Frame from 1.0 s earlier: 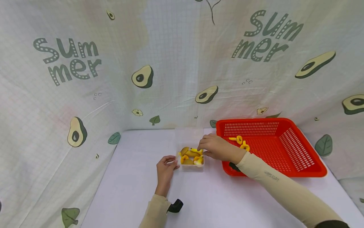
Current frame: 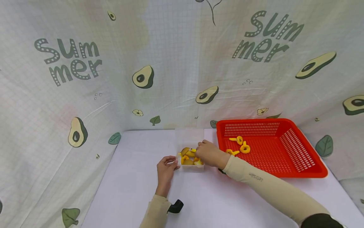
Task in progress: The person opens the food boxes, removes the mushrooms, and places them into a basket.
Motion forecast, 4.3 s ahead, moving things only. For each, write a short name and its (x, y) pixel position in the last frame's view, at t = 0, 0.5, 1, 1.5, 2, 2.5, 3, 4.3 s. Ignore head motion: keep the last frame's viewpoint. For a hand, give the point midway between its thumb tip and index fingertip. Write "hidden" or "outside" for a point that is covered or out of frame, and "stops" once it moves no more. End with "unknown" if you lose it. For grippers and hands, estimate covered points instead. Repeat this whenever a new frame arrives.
small yellow mushroom: (197, 161) (198, 160) (202, 150) (215, 149) (231, 146) (240, 149) (244, 159) (250, 165)
right hand: (201, 161) (200, 159) (204, 148) (220, 146) (237, 145) (245, 147) (247, 156) (235, 152)

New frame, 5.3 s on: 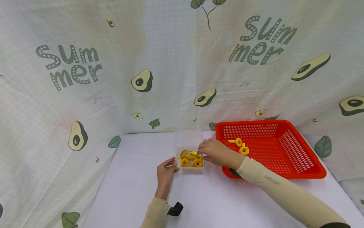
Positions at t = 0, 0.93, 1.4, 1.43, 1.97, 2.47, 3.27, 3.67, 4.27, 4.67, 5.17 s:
right hand: (202, 160) (194, 166) (195, 166) (195, 166) (196, 165) (195, 165) (196, 164) (195, 161) (196, 161) (196, 160) (197, 157)

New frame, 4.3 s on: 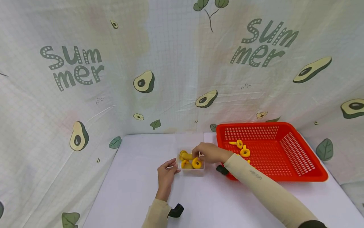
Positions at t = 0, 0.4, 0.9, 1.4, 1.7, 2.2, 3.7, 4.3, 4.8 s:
small yellow mushroom: (197, 163) (196, 161) (197, 158) (200, 152) (207, 150) (221, 146) (259, 149) (261, 155) (260, 155)
right hand: (197, 162) (197, 161) (198, 159) (205, 154) (211, 154) (227, 151) (264, 151) (266, 155) (264, 156)

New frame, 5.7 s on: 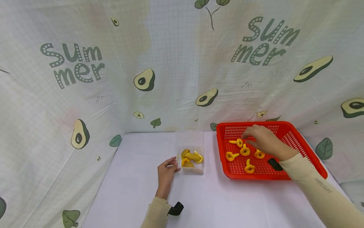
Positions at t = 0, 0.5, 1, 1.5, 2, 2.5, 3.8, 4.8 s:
large tan thick-stemmed mushroom: (189, 165) (189, 165) (189, 165) (189, 165) (189, 165) (188, 164) (188, 162) (215, 148)
right hand: (247, 145) (228, 145) (211, 153) (196, 160) (190, 166) (189, 167) (186, 165) (213, 145)

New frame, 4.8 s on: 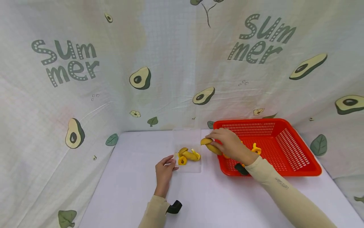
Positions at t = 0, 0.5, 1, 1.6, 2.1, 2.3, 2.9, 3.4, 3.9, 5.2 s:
large tan thick-stemmed mushroom: (212, 146) (231, 145) (249, 141) (257, 138) (256, 140) (256, 141) (257, 142) (261, 144) hidden (262, 145)
right hand: (210, 144) (229, 144) (249, 140) (258, 137) (258, 140) (258, 141) (259, 142) (262, 143) (248, 136) (192, 157)

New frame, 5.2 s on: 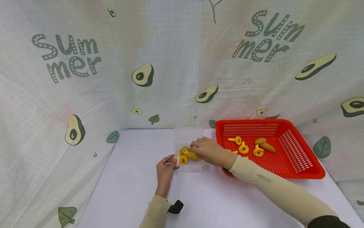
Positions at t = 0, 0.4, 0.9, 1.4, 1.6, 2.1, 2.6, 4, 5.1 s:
small yellow mushroom: (183, 160) (183, 160) (183, 160) (183, 160) (183, 160) (182, 159) (183, 159) (217, 143) (238, 156)
right hand: (194, 156) (185, 160) (183, 162) (183, 163) (184, 164) (184, 163) (185, 163) (224, 149) (243, 161)

